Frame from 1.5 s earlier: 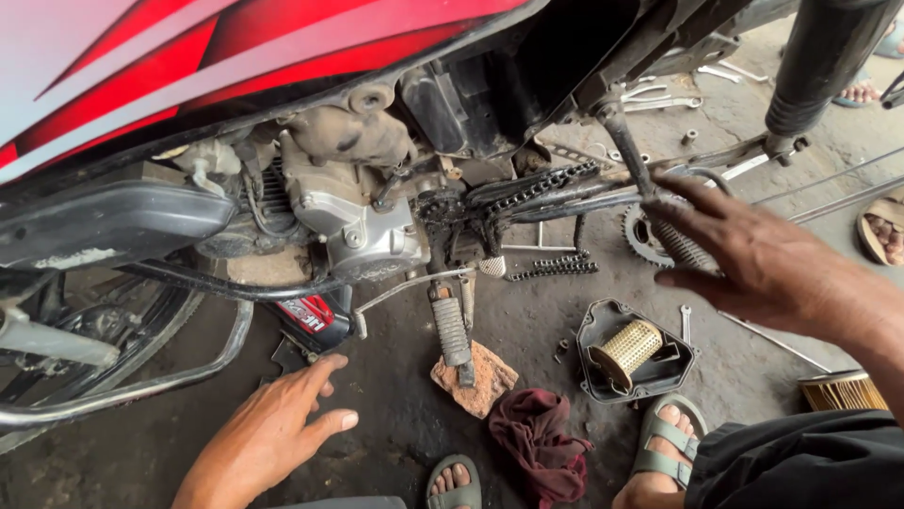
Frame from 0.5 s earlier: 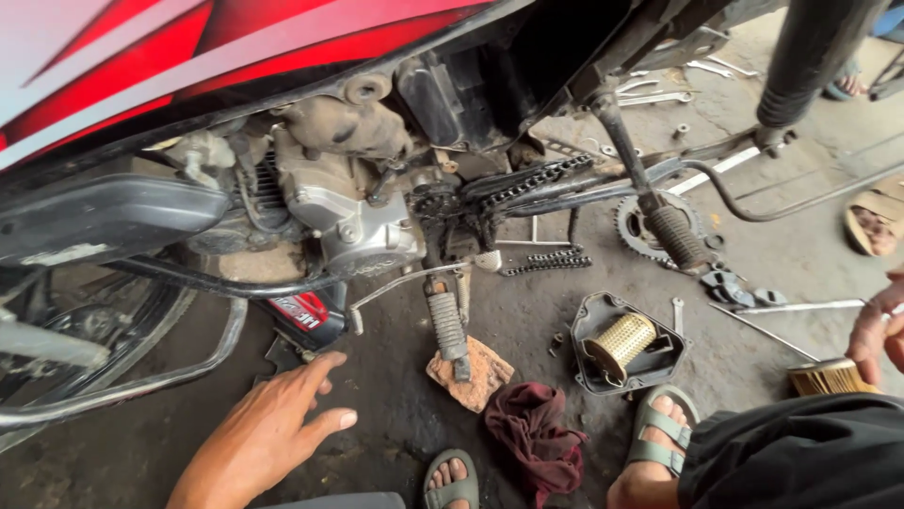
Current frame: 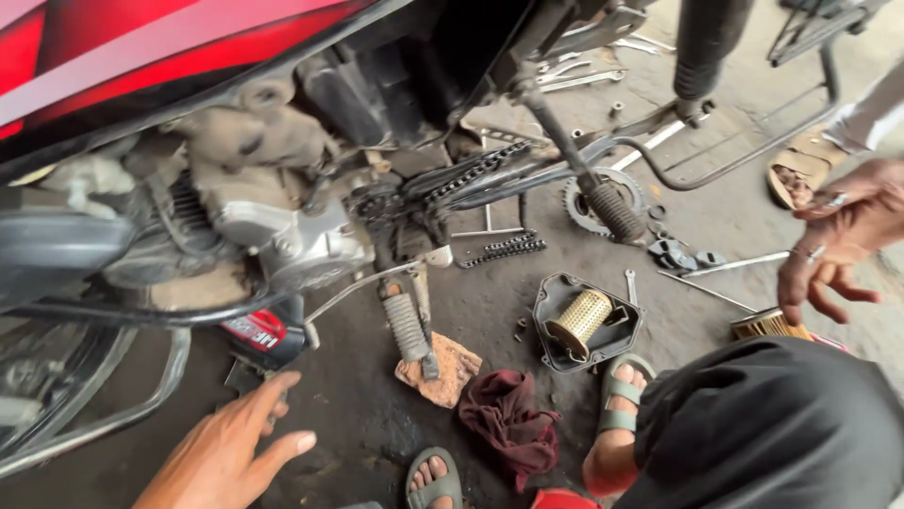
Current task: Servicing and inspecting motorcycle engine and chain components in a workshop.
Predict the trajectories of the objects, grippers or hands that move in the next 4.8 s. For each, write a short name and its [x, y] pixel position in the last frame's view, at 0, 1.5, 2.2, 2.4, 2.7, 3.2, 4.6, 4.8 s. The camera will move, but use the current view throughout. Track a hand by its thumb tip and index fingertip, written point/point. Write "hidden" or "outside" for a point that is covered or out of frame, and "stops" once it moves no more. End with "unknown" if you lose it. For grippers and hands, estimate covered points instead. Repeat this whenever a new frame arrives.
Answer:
left hand: [305, 435]/[289, 370] [178, 407]/[180, 351] [257, 442]/[241, 376] [263, 440]/[247, 376] [287, 447]/[270, 381] [325, 441]/[305, 375] [319, 440]/[296, 376] [318, 442]/[296, 376]
right hand: [841, 308]/[862, 247] [831, 327]/[847, 302] [829, 336]/[847, 307] outside outside/[835, 339] [651, 343]/[535, 362] [634, 351]/[533, 375] [636, 352]/[528, 368]

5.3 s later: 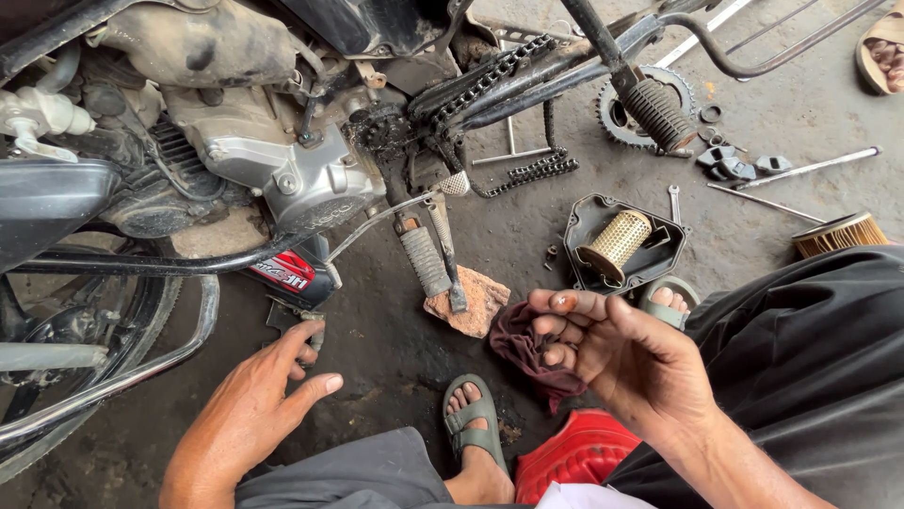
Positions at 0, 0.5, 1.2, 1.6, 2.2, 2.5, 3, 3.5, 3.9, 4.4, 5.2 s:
maroon cloth rag: [528, 352] [528, 352] [528, 352] [528, 352] [528, 352] [524, 348] [539, 348] [540, 363] [539, 358] [526, 361] [504, 324]
left hand: [342, 381]/[317, 319] [344, 378]/[320, 317] [344, 379]/[319, 318] [343, 380]/[318, 319] [351, 387]/[328, 324] [353, 383]/[334, 318] [347, 384]/[324, 322] [337, 395]/[323, 331] [340, 389]/[325, 334] [344, 384]/[329, 331] [350, 384]/[334, 331]
right hand: [623, 290]/[559, 298] [600, 318]/[577, 325] [578, 338]/[550, 304] [585, 331]/[561, 325] [570, 283]/[548, 281] [517, 343]/[523, 318] [510, 349]/[522, 346] [522, 341]/[532, 329] [538, 333]/[527, 325] [499, 308]/[513, 314] [482, 282]/[490, 288]

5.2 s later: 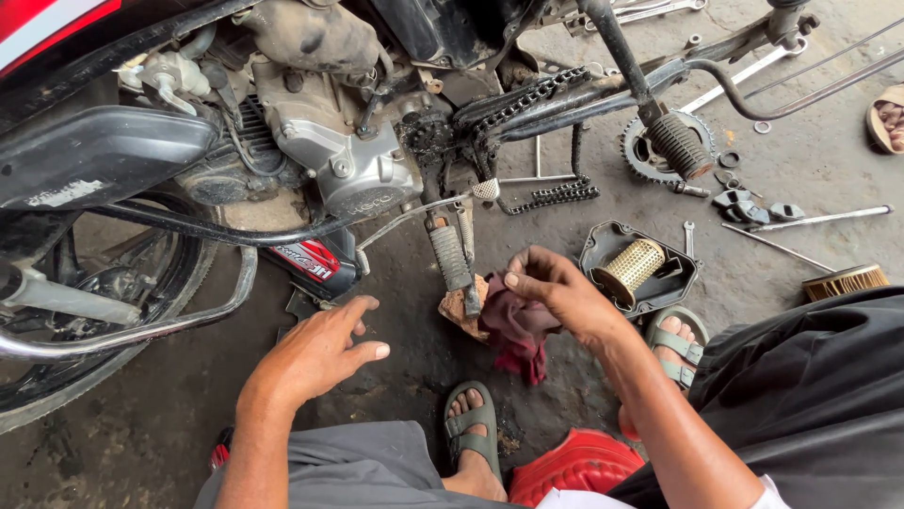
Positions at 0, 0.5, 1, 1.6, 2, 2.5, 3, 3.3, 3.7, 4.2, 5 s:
maroon cloth rag: [517, 324] [508, 305] [504, 310] [503, 312] [504, 354] [527, 344] stops
left hand: [381, 352]/[369, 305] [379, 354]/[368, 307] [378, 354]/[366, 308] [376, 358]/[363, 307] [390, 369]/[380, 312] [394, 345]/[390, 286] [404, 334]/[398, 283] [399, 334]/[396, 286] [405, 332]/[393, 284] [403, 336]/[396, 286] [399, 351]/[392, 299]
right hand: [508, 276]/[514, 283] [542, 330]/[550, 321] [516, 324]/[528, 329] [515, 278]/[513, 292] [497, 342]/[500, 337] [550, 390]/[522, 343] [550, 392]/[523, 348] [538, 393]/[520, 344] [548, 398]/[528, 344] [568, 381]/[549, 355] [575, 360]/[555, 343]

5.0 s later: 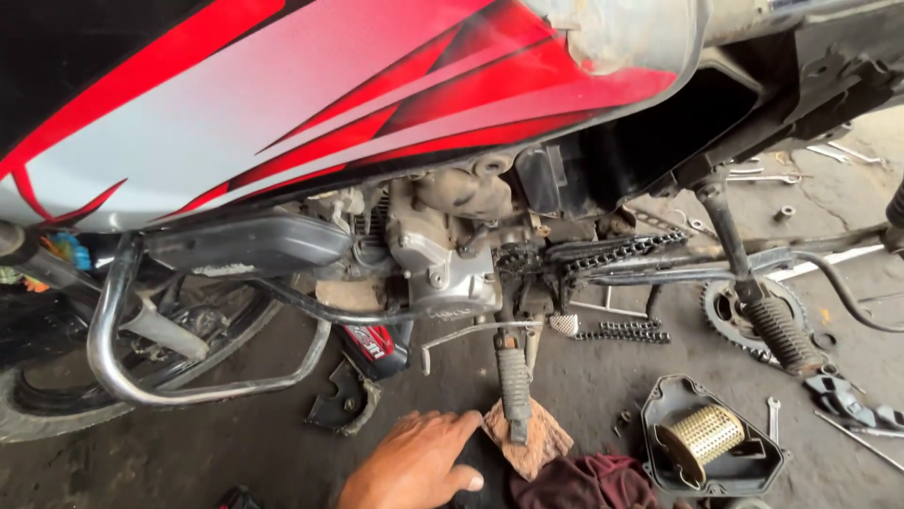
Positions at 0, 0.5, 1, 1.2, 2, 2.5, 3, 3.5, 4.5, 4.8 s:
left hand: [470, 483]/[470, 419] [465, 479]/[463, 422] [467, 479]/[463, 418] [468, 479]/[464, 417] [468, 463]/[467, 403] [473, 456]/[466, 395] [471, 444]/[463, 391] [458, 421]/[443, 353] [511, 304]/[520, 245] [510, 300]/[515, 247]
right hand: outside/[608, 492] outside/[624, 467] [694, 454]/[757, 354] [693, 453]/[750, 369] outside/[623, 441] outside/[631, 481] unknown

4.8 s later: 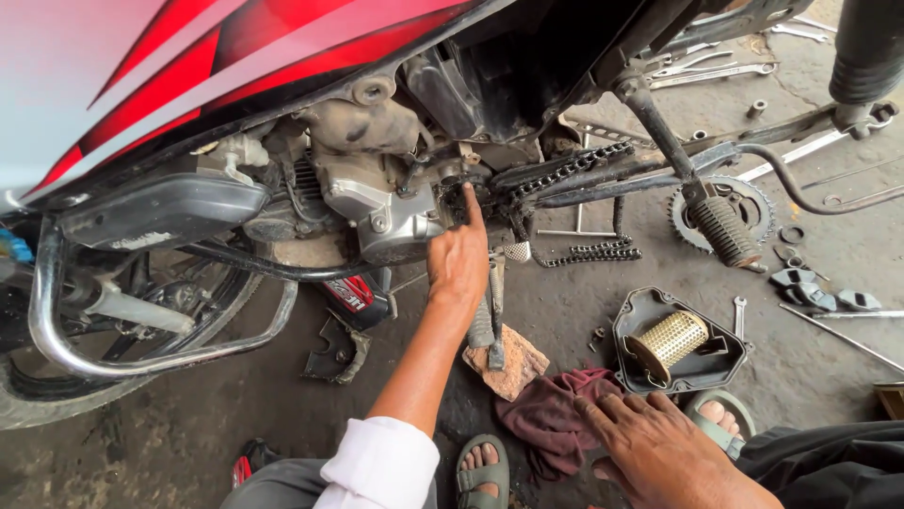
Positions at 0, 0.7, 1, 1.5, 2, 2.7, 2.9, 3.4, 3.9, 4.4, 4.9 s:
left hand: [466, 244]/[462, 186] [492, 250]/[458, 188] [495, 252]/[450, 206] [489, 241]/[458, 183] [497, 242]/[452, 196] [496, 251]/[452, 210] [496, 242]/[463, 190] [483, 241]/[461, 188] [497, 252]/[467, 204] [489, 247]/[447, 199] [498, 247]/[466, 193]
right hand: [606, 471]/[580, 392] [606, 476]/[584, 398] [607, 474]/[582, 395] [609, 476]/[585, 398] [604, 474]/[582, 396] [605, 481]/[584, 400] [600, 481]/[581, 398] [600, 486]/[582, 401] [609, 490]/[584, 406] [601, 491]/[581, 407] [599, 488]/[581, 407]

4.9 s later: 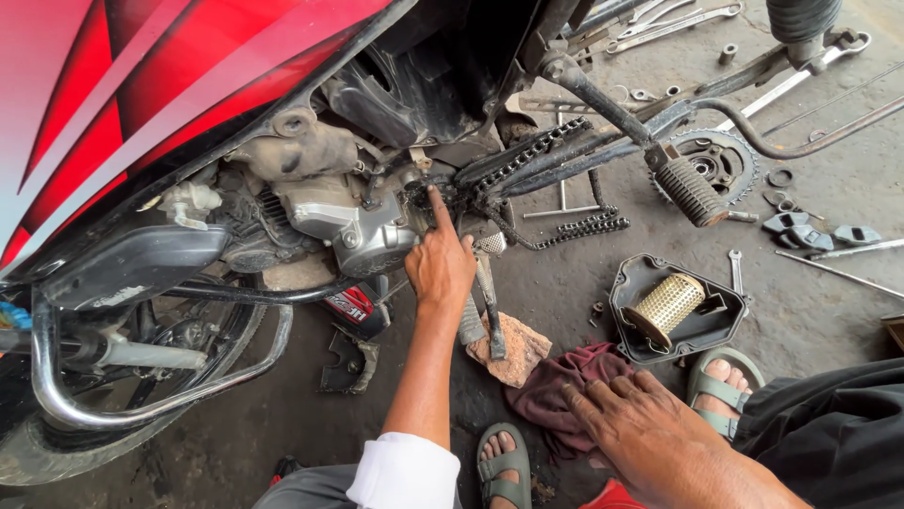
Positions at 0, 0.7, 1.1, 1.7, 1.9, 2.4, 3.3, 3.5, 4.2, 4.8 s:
maroon cloth rag: [562, 394] [562, 394] [562, 394] [562, 394] [562, 394] [562, 394] [565, 369] [570, 364] [579, 364] [549, 378]
left hand: [468, 238]/[426, 189] [469, 235]/[417, 193] [470, 237]/[413, 201] [460, 249]/[409, 205] [467, 246]/[407, 205] [467, 246]/[408, 203] [571, 386]/[571, 367] [573, 394]/[574, 362] [597, 397]/[601, 361] [479, 503]/[491, 431]
right hand: [593, 465]/[568, 386] [600, 462]/[569, 386] [610, 457]/[576, 388] [596, 465]/[566, 387] [597, 461]/[565, 387] [601, 459]/[573, 390] [621, 428]/[583, 350] [626, 427]/[579, 355] [597, 449]/[569, 368] [579, 420]/[552, 351]

